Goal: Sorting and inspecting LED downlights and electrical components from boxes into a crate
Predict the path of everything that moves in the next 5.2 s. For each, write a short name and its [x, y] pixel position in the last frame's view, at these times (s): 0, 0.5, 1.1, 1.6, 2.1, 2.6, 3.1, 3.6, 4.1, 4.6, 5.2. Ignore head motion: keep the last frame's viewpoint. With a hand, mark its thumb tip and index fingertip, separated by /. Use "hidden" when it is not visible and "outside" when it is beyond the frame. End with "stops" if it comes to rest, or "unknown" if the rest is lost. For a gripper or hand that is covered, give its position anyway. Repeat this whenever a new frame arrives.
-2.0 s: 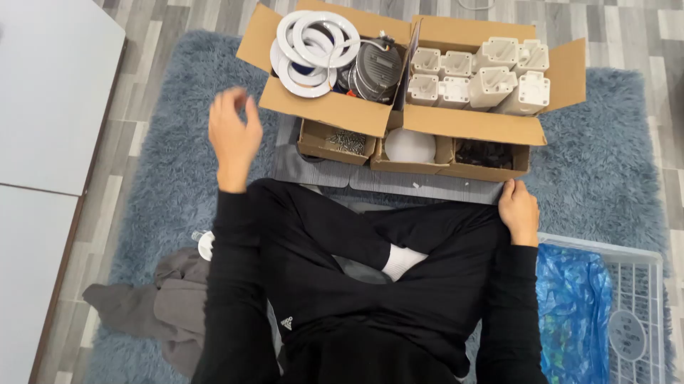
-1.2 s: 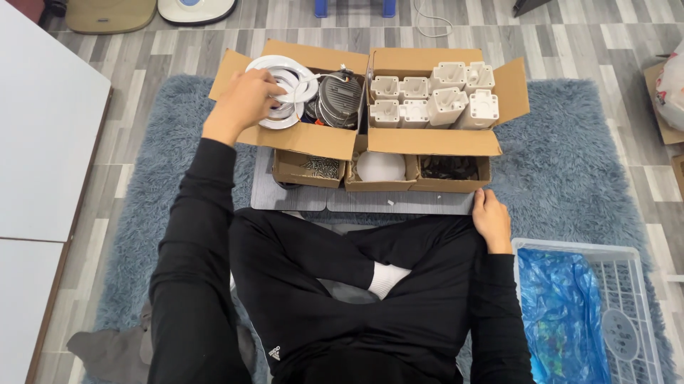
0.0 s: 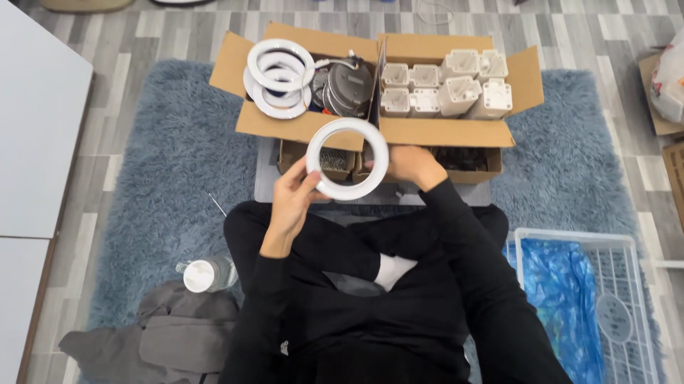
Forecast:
white downlight trim ring: [347, 159] [368, 149] [382, 150] [386, 152] [386, 152] [385, 150] [383, 148] [392, 141] [399, 140] stops
frosted diffuser disc: [391, 157] [390, 158] [445, 156] [388, 150] [387, 147] [383, 147] [382, 149] [386, 145] stops
left hand: [318, 172]/[315, 152] [345, 157]/[339, 135] [375, 180]/[349, 147] [377, 188]/[355, 152] [377, 187]/[355, 153] [376, 185]/[354, 152] [377, 187]/[355, 155] [382, 186]/[363, 150] [355, 117]/[354, 57] [359, 100]/[362, 41] [348, 115]/[317, 42]
right hand: [362, 162]/[380, 154] [382, 163]/[386, 154] [464, 156]/[467, 143] [398, 141]/[406, 128] [400, 140]/[408, 128] [391, 146]/[401, 130] [388, 150]/[394, 141] [412, 159]/[418, 147] [426, 177]/[431, 164] [425, 178]/[429, 166] [408, 176]/[417, 153]

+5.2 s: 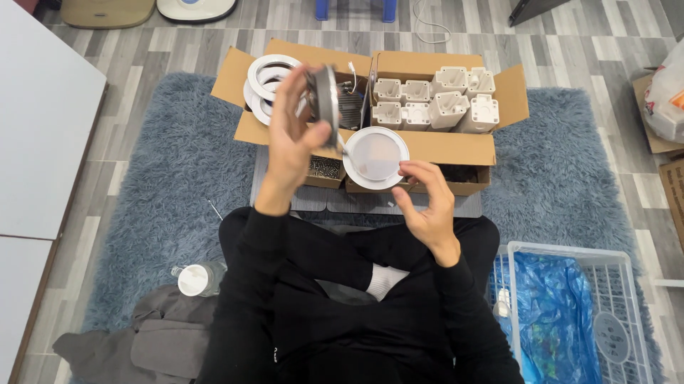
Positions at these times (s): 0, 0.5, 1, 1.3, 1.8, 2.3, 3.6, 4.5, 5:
white downlight trim ring: [376, 158] [376, 158] [376, 158] [376, 158] [377, 161] [377, 159] [381, 166] [380, 246] [390, 261]
gray finned downlight housing with wire: [324, 107] [377, 168] [391, 166] [384, 156] [380, 157] [379, 156] [383, 164] [372, 247] [380, 258]
left hand: [333, 131]/[306, 64] [386, 188]/[356, 145] [376, 180]/[364, 150] [372, 166]/[367, 137] [367, 166]/[366, 140] [367, 166]/[366, 140] [379, 188]/[393, 141] [381, 279]/[387, 214] [386, 278]/[393, 223]
right hand: [393, 189]/[402, 168] [389, 197]/[408, 174] [414, 163]/[421, 151] [404, 156]/[409, 142] [393, 159]/[401, 147] [392, 160]/[399, 147] [391, 165]/[397, 151] [376, 288]/[401, 192] [385, 301]/[409, 215]

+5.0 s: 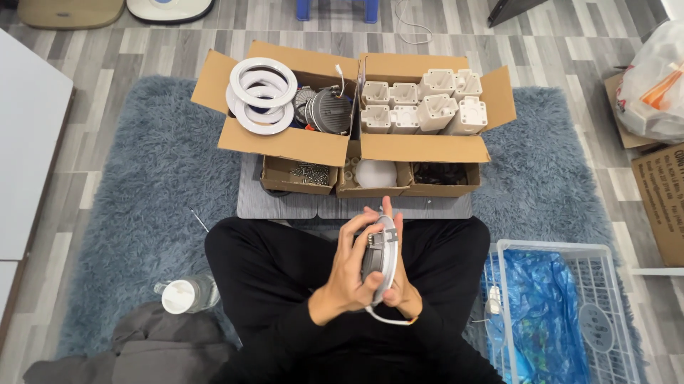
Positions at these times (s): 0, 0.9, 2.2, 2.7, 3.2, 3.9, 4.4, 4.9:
white downlight trim ring: [389, 259] [388, 255] [548, 285] [542, 285] stops
frosted diffuser disc: hidden [386, 256] [548, 284] [542, 285] stops
gray finned downlight housing with wire: [375, 258] hidden [530, 283] [526, 281] [517, 278] hidden hidden hidden
white downlight trim ring: [263, 82] [263, 82] [263, 82] [250, 99] [235, 102] [327, 162] [342, 170] [344, 175]
frosted diffuser disc: [375, 174] [375, 174] [375, 174] [375, 174] [375, 174] [367, 179] [355, 180] [410, 188]
left hand: [381, 278]/[384, 222] [380, 262]/[383, 229] [336, 220]/[338, 206] [252, 127]/[257, 118] [216, 113]/[218, 103] [300, 161]/[303, 146] [342, 202]/[315, 162] [343, 211]/[314, 171]
right hand: [381, 301]/[400, 213] [397, 255]/[396, 231] [551, 295]/[550, 293] [522, 232]/[531, 224] [350, 198]/[341, 192] [345, 201]/[348, 197] [376, 193]/[372, 190] [426, 199]/[450, 182]

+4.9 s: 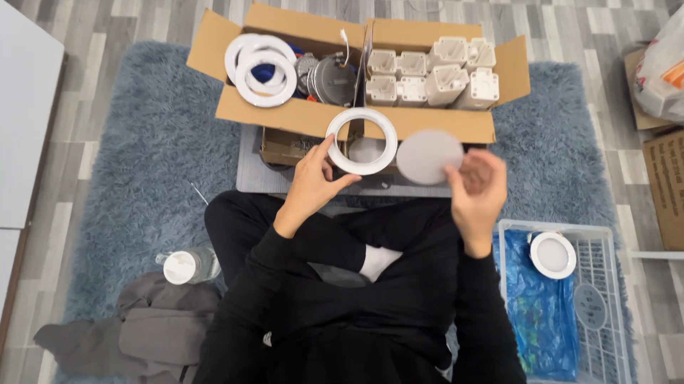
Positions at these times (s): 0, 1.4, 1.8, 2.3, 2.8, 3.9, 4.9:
white downlight trim ring: [361, 141] [372, 144] [378, 146] [373, 149] [376, 144] [379, 134] [369, 147]
frosted diffuser disc: [430, 157] [374, 143] [377, 146] [376, 150] [379, 145] [382, 135] hidden
gray finned downlight housing with wire: [336, 80] [336, 80] [336, 80] [342, 86] [343, 88] [315, 50] [382, 131]
left hand: [358, 178]/[330, 136] [363, 180]/[346, 143] [369, 186]/[349, 143] [342, 101]/[339, 67] [329, 108]/[348, 79] [301, 53]/[282, 35] [370, 135]/[359, 103]
right hand: [446, 169]/[473, 152] [392, 143]/[401, 126] [384, 152]/[393, 135] [370, 173]/[388, 140] [371, 177]/[389, 137] [384, 165]/[408, 126] [407, 132]/[410, 111]

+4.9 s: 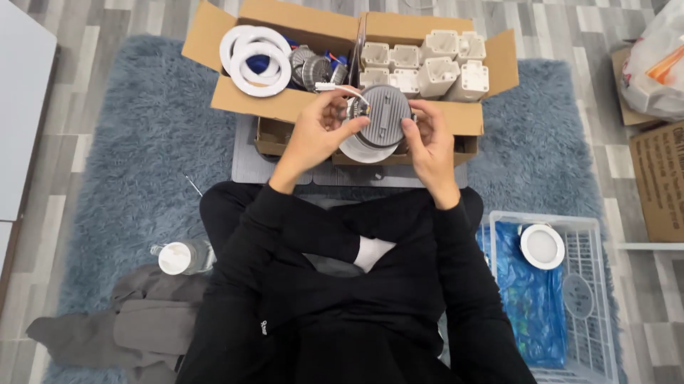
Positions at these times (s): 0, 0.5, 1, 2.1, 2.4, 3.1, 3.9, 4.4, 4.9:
white downlight trim ring: [368, 135] [370, 131] [371, 132] [374, 138] [372, 138] [417, 196] [397, 227] [404, 236] [393, 230]
gray finned downlight housing with wire: [382, 115] [373, 124] [372, 127] [376, 133] [377, 135] [395, 194] [380, 225] [387, 234] [378, 225]
left hand: [368, 124]/[357, 92] [360, 134]/[353, 111] [359, 139]/[353, 117] [362, 161]/[386, 114] [362, 162]/[386, 115] [395, 229]/[422, 164] [395, 237]/[390, 180] [397, 250]/[393, 199] [392, 237]/[385, 190]
right hand: [405, 120]/[408, 100] [389, 129]/[394, 114] [387, 132]/[392, 117] [384, 137]/[390, 122] [384, 137]/[391, 123] [391, 243]/[434, 149] [395, 266]/[408, 172] [403, 256]/[399, 181] [396, 231]/[392, 179]

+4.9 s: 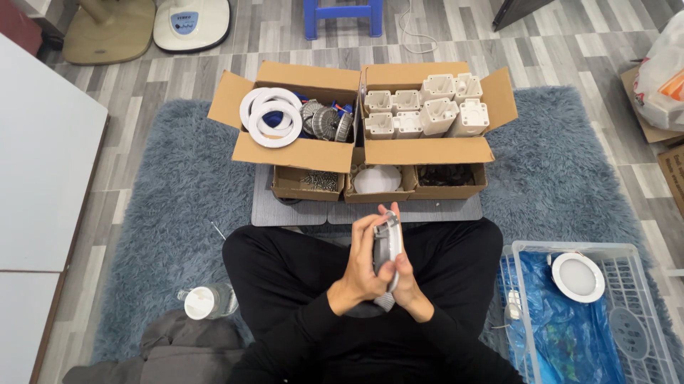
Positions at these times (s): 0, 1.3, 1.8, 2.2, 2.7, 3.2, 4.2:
white downlight trim ring: [394, 254] [556, 249] [549, 275] [528, 272] [518, 275] stops
frosted diffuser disc: hidden [555, 250] [548, 274] [528, 272] [518, 275] stops
white downlight trim ring: [275, 124] [275, 124] [271, 124] [271, 122] [274, 119] [308, 159] [317, 169]
left hand: [397, 262]/[387, 216] [386, 235]/[393, 218] [297, 142]/[293, 128] [285, 139]/[277, 122] [285, 142]/[282, 133] [295, 178]/[300, 165] [301, 187]/[308, 178]
right hand: [399, 256]/[394, 206] [568, 262]/[571, 249] [557, 288]/[572, 287] [536, 282]/[538, 281] [533, 232]/[557, 223] [378, 204]/[372, 189] [346, 186]/[363, 185]

